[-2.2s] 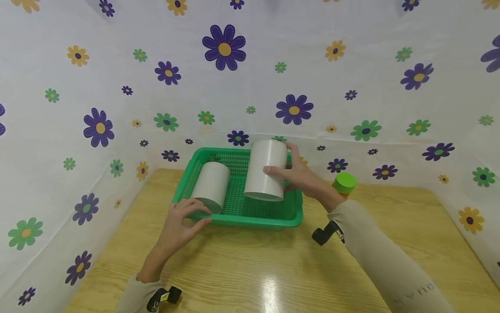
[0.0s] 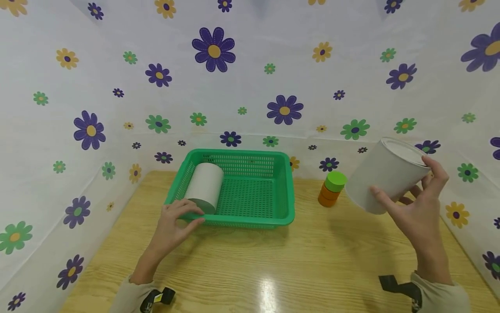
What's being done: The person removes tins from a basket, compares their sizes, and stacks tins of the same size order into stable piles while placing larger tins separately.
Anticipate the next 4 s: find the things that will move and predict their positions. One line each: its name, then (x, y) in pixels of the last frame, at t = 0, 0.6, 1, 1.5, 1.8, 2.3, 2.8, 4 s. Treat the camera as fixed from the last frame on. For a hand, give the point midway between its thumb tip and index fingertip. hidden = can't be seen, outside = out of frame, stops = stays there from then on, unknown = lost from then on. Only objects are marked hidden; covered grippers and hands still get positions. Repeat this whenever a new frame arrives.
white cylindrical tin: (385, 176) (393, 179) (383, 185) (377, 193) (375, 193) (374, 193) stops
right hand: (395, 174) (397, 177) (387, 182) (380, 188) (377, 189) (375, 190) (372, 189) (368, 182)

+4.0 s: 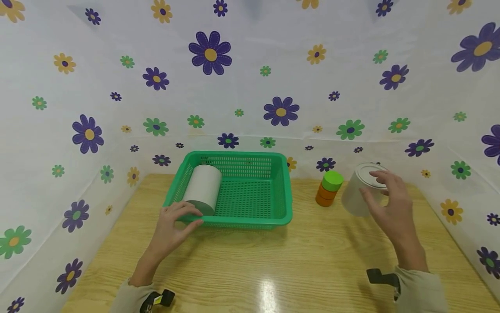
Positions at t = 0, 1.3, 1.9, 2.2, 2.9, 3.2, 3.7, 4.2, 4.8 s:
right hand: (364, 181) (307, 189) (279, 188) (266, 188) (237, 178) (228, 177) (216, 169) (211, 171) (207, 172)

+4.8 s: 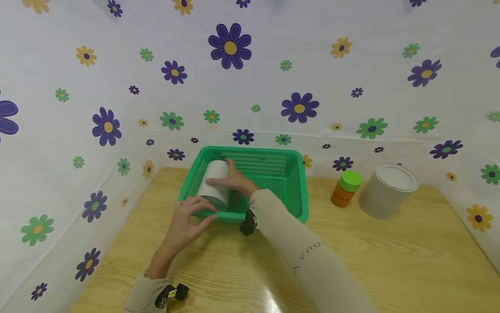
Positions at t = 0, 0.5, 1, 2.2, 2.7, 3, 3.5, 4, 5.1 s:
white cylindrical tin: (215, 185) (215, 185) (219, 175) (250, 165) (275, 173) (289, 183) (323, 195) (366, 212) (409, 235)
right hand: (221, 168) (220, 169) (224, 159) (254, 151) (279, 159) (295, 168) (330, 185) (371, 207) (412, 231)

